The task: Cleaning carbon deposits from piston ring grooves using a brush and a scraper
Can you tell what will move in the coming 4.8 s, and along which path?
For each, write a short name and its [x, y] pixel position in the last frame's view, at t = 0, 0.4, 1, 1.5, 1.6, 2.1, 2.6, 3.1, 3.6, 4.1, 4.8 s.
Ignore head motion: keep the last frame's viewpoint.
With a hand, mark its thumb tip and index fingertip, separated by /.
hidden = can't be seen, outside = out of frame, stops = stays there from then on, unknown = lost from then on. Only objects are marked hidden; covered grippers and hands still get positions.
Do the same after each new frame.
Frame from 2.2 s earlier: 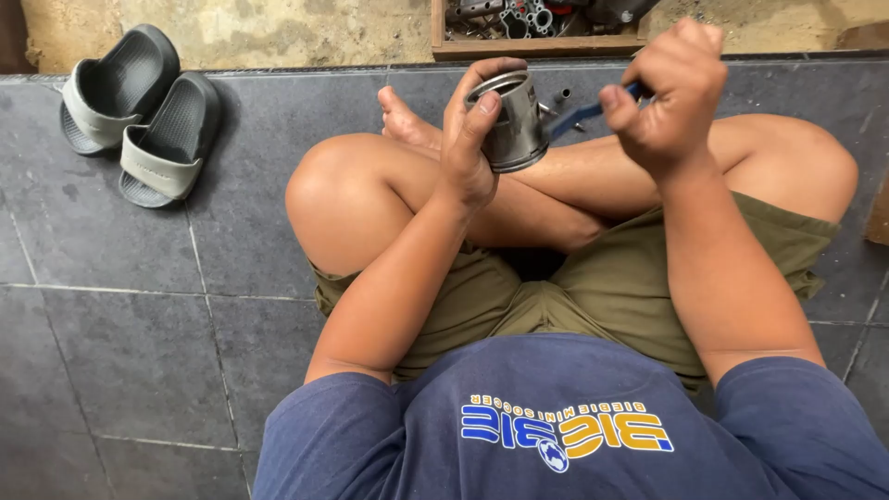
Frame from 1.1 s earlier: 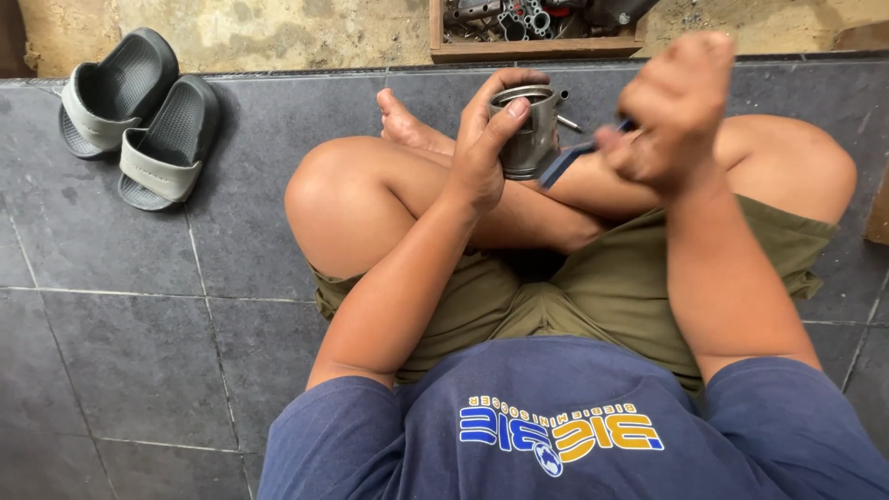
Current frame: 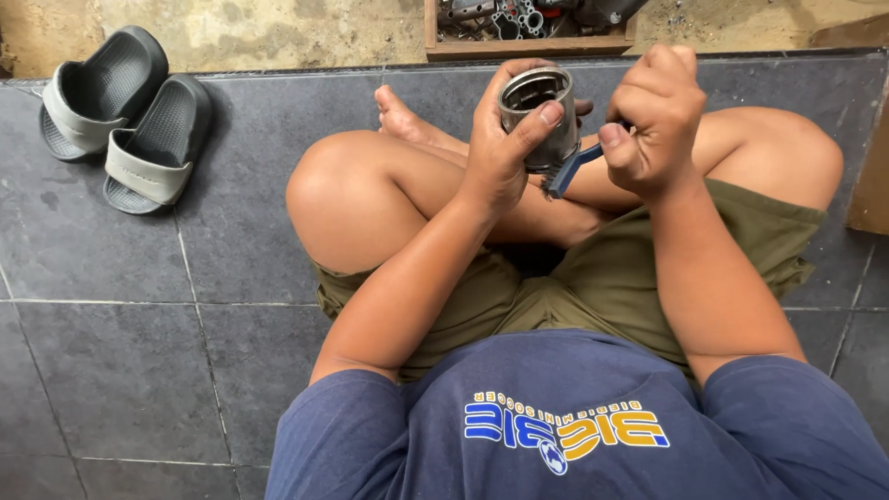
silver metal piston: [542, 119] [544, 121] [531, 132] [524, 120] [524, 113] [530, 99] [549, 110] [544, 112] [543, 116] [550, 118] [551, 117]
blue-handled brush with black bristles: [592, 153] [623, 104] [648, 144] [646, 123] [641, 121] [588, 105] [641, 94] [634, 88] [622, 92] [634, 129] [635, 91]
left hand: [557, 114]/[548, 70] [537, 95]/[538, 54] [491, 115]/[548, 70] [492, 99]/[523, 53] [502, 98]/[514, 54] [486, 93]/[497, 54] [533, 105]/[517, 76] [531, 109]/[511, 79] [529, 116]/[508, 80] [539, 121]/[517, 79] [542, 126]/[518, 76]
right hand: [599, 126]/[615, 131] [631, 74]/[642, 113] [670, 103]/[660, 138] [677, 119]/[634, 132] [672, 118]/[624, 134] [518, 154]/[561, 83] [560, 161]/[596, 74] [559, 163]/[587, 75] [558, 167]/[587, 82] [564, 168]/[598, 83] [567, 167]/[600, 84]

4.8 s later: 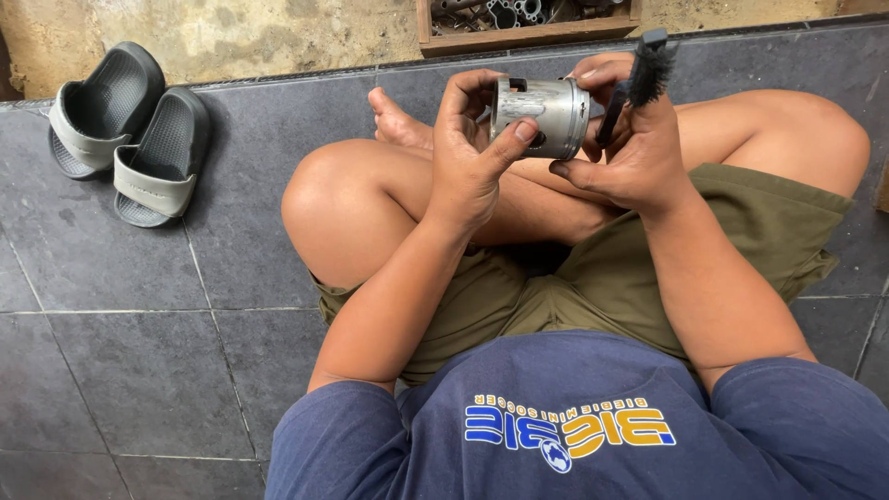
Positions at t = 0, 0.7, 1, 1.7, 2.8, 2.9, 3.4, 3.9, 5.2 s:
silver metal piston: [539, 119] [541, 119] [539, 120] [551, 126] [547, 127] [558, 120] [547, 146] [531, 138] [526, 134]
blue-handled brush with black bristles: [628, 87] [634, 85] [628, 81] [624, 71] [624, 82] [639, 77] [618, 76] [614, 116] [594, 118]
left hand: [529, 131]/[501, 79] [531, 137]/[503, 80] [528, 137]/[500, 81] [541, 168]/[519, 89] [534, 168]/[522, 91] [539, 163]/[530, 86] [531, 138]/[551, 121] [512, 109]/[545, 107] [495, 101]/[542, 90]
right hand: [561, 169]/[590, 83] [560, 170]/[594, 73] [560, 171]/[589, 77] [579, 167]/[584, 72] [570, 170]/[573, 84] [580, 168]/[586, 72] [628, 134]/[604, 74] [628, 107]/[626, 110] [601, 109]/[609, 116]

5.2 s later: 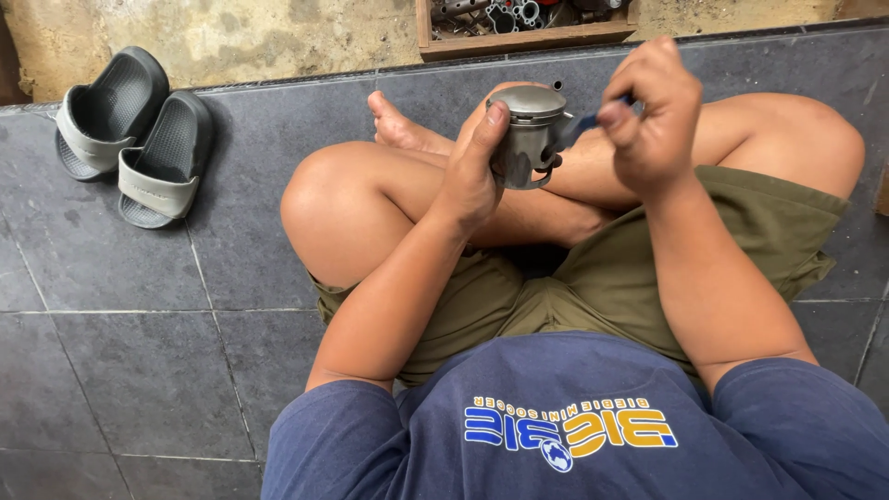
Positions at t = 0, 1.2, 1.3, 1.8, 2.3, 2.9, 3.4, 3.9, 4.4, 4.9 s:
blue-handled brush with black bristles: [594, 121] [608, 103] [596, 140] [610, 103] [606, 125] [610, 116] [616, 108] [601, 104] [583, 134] [601, 105]
left hand: [496, 104]/[543, 92] [520, 146]/[536, 92] [521, 148]/[536, 90] [480, 119]/[526, 83] [509, 122]/[528, 77] [533, 146]/[529, 73] [506, 143]/[538, 69] [518, 129]/[524, 75] [522, 125]/[516, 64] [514, 131]/[516, 83]
right hand: [601, 112]/[609, 119] [599, 92]/[627, 107] [579, 137]/[612, 140] [598, 94]/[629, 110] [589, 113]/[621, 120] [598, 103]/[628, 114] [611, 100]/[628, 113] [592, 96]/[623, 106] [560, 129]/[600, 131] [586, 91]/[623, 107]

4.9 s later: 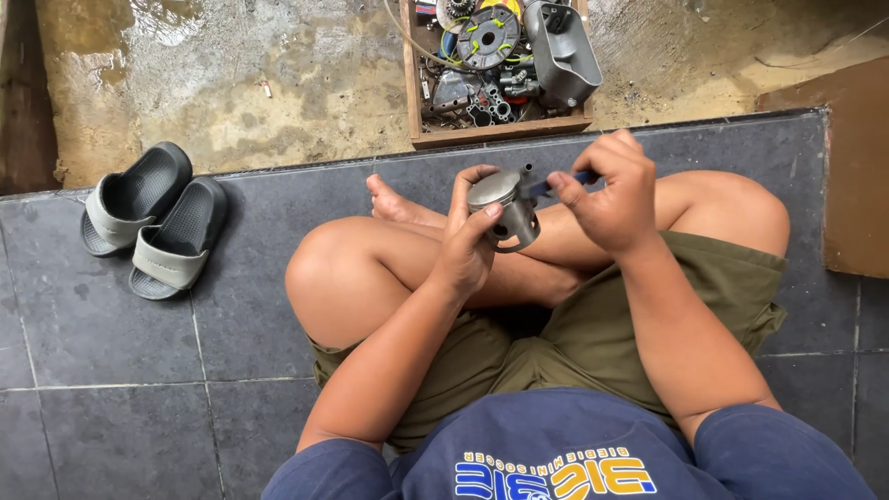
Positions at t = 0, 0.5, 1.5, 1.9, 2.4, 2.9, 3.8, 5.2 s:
blue-handled brush with black bristles: [558, 183] [546, 200] [547, 192] [552, 179] [545, 211] [559, 185] [560, 194] [547, 198]
left hand: [489, 204]/[490, 168] [496, 206]/[494, 165] [491, 203]/[488, 167] [468, 205]/[487, 165] [478, 218]/[492, 170] [494, 213]/[484, 161] [494, 211]/[488, 152] [488, 206]/[489, 159]
right hand: [545, 173]/[576, 185] [530, 193]/[560, 199] [529, 184]/[558, 197] [542, 165]/[566, 185] [524, 207]/[554, 212] [543, 177]/[571, 188] [546, 183]/[570, 192] [537, 189]/[561, 202]

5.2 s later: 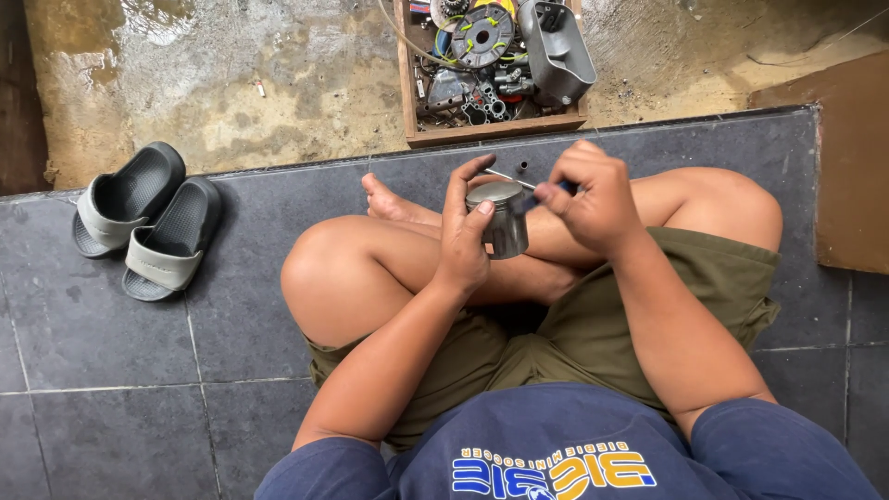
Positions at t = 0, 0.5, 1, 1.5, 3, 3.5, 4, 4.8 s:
left hand: [484, 202]/[485, 156] [493, 208]/[479, 153] [499, 210]/[498, 167] [523, 232]/[522, 185] [469, 208]/[494, 160] [477, 205]/[479, 156] [480, 199]/[474, 152] [484, 202]/[490, 164]

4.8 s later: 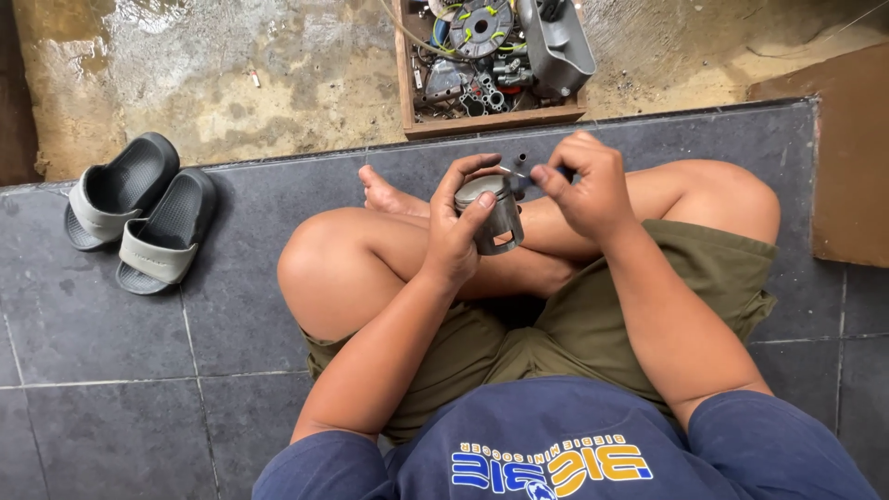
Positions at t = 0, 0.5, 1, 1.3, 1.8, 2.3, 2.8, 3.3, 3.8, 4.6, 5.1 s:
blue-handled brush with black bristles: [542, 176] [544, 187] [535, 195] [542, 191] [547, 185] [542, 205] [550, 180] [543, 197] [547, 179] [550, 165] [555, 158]
left hand: [485, 194]/[491, 155] [483, 200]/[501, 157] [494, 199]/[496, 155] [504, 203]/[484, 147] [483, 200]/[500, 158] [487, 203]/[502, 160] [491, 203]/[504, 164] [499, 212]/[510, 164] [518, 226]/[512, 164] [506, 217]/[502, 161] [507, 218]/[502, 163]
right hand: [533, 164]/[553, 187] [529, 175]/[551, 194] [521, 185]/[546, 200] [530, 181]/[552, 203] [538, 174]/[559, 197] [518, 200]/[547, 215] [540, 168]/[561, 192] [526, 196]/[549, 208] [543, 169]/[560, 193] [548, 154]/[565, 180] [555, 146]/[569, 171]

